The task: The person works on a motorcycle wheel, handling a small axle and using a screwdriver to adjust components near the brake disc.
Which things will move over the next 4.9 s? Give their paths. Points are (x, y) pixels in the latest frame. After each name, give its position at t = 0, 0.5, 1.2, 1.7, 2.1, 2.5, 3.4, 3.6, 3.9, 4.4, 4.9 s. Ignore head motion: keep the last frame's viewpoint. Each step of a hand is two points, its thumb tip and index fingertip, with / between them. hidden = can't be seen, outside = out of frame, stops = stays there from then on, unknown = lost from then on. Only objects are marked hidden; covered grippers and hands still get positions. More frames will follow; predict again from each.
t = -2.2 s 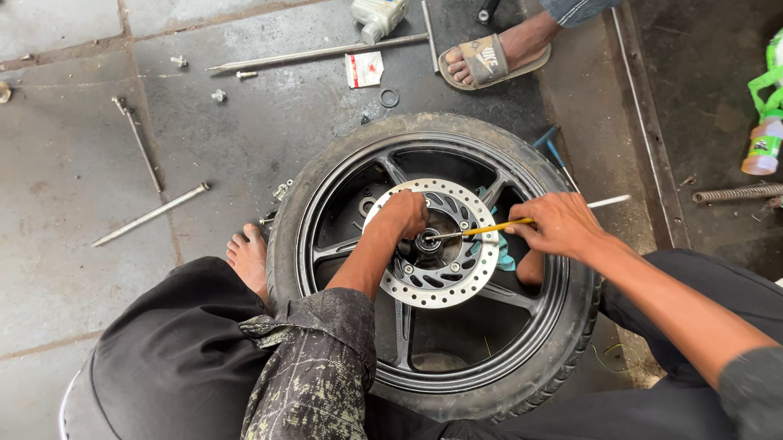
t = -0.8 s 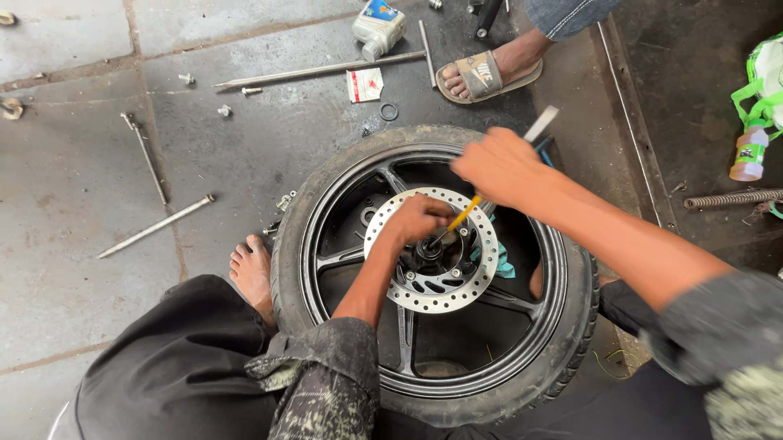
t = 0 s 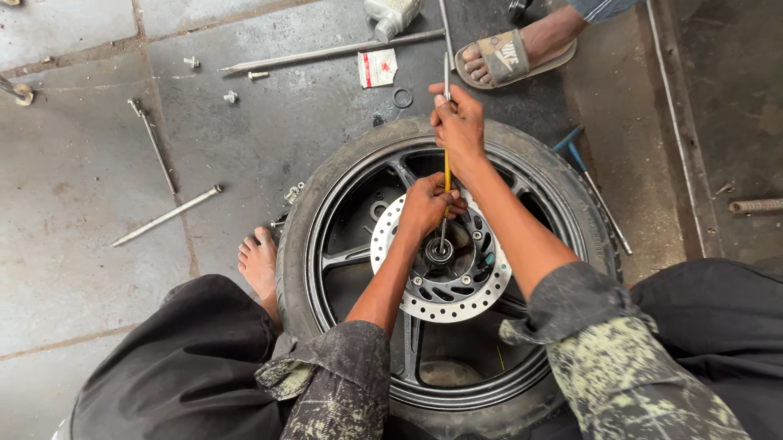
long yellow-handled screwdriver: (447, 156) (430, 162) (426, 153) (430, 165) (425, 153) (424, 162) (427, 174) (428, 171) (492, 161) (552, 230) (559, 241)
left hand: (457, 192)/(460, 193) (437, 193)/(409, 170) (448, 200)/(435, 187) (448, 204)/(433, 187) (436, 204)/(431, 179) (429, 197)/(425, 192) (420, 181)/(412, 176) (434, 185)/(414, 179) (467, 201)/(453, 181) (550, 236)/(530, 241) (549, 246)/(537, 253)
right hand: (435, 99)/(429, 88) (415, 109)/(410, 112) (408, 84)/(404, 83) (417, 108)/(416, 108) (413, 110)/(414, 108) (412, 116)/(413, 115) (411, 121)/(416, 126) (418, 122)/(413, 124) (517, 94)/(509, 113) (686, 132)/(671, 130) (569, 254)/(563, 249)

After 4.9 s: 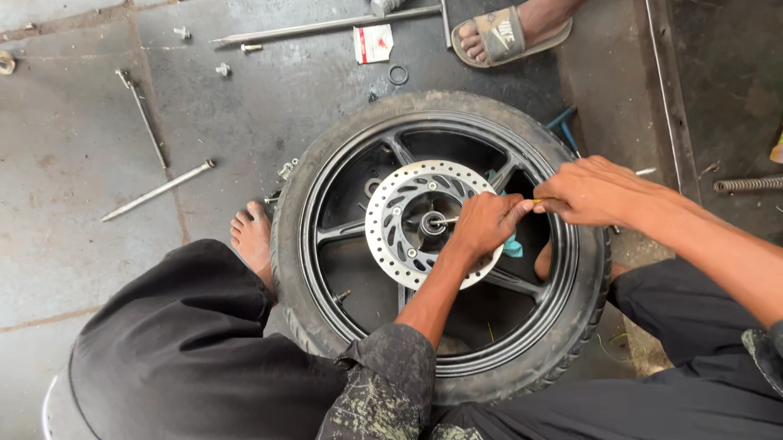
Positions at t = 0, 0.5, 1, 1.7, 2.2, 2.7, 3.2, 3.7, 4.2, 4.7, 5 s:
long yellow-handled screwdriver: (541, 200) (527, 228) (520, 242) (515, 263) (505, 271) (496, 273) (498, 268) (491, 235) (548, 185) (601, 148) (567, 146)
left hand: (530, 203)/(520, 214) (521, 204)/(511, 205) (513, 198)/(499, 208) (515, 214)/(502, 220) (515, 222)/(500, 229) (504, 228)/(493, 232) (508, 226)/(493, 231) (430, 156)/(435, 159) (420, 148)/(414, 160) (416, 189)/(414, 186) (382, 209)/(378, 200)
right hand: (550, 212)/(545, 209) (532, 230)/(538, 230) (523, 239)/(528, 239) (512, 259)/(517, 265) (505, 268)/(509, 275) (488, 267)/(494, 274) (493, 254)/(497, 270) (497, 242)/(491, 263) (553, 209)/(534, 214) (616, 164)/(597, 160) (573, 151)/(577, 139)

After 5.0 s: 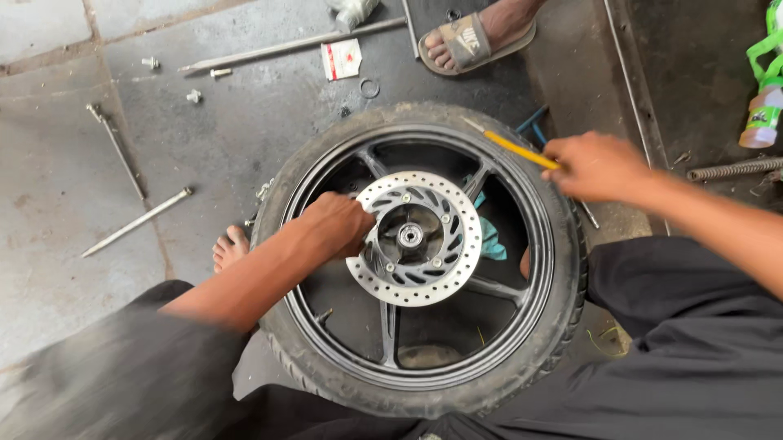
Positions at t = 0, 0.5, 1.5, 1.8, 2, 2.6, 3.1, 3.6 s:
long yellow-handled screwdriver: (544, 161) (426, 152) (402, 136) stops
teal cloth: (491, 240) (491, 240) (489, 209) (444, 148) (365, 151) (334, 86) (345, 118) (344, 104)
left hand: (357, 243)/(353, 234) (303, 191)/(301, 159) (312, 199)/(309, 171) (361, 205)/(372, 144) (357, 183)/(366, 177) (331, 131)/(325, 119) (336, 158)/(330, 130) (336, 144)/(321, 136)
right hand: (546, 173)/(550, 159) (444, 154)/(443, 146) (474, 214)/(478, 218) (454, 155)/(454, 149) (386, 133)/(381, 116) outside (404, 2)/outside (397, 11)/outside

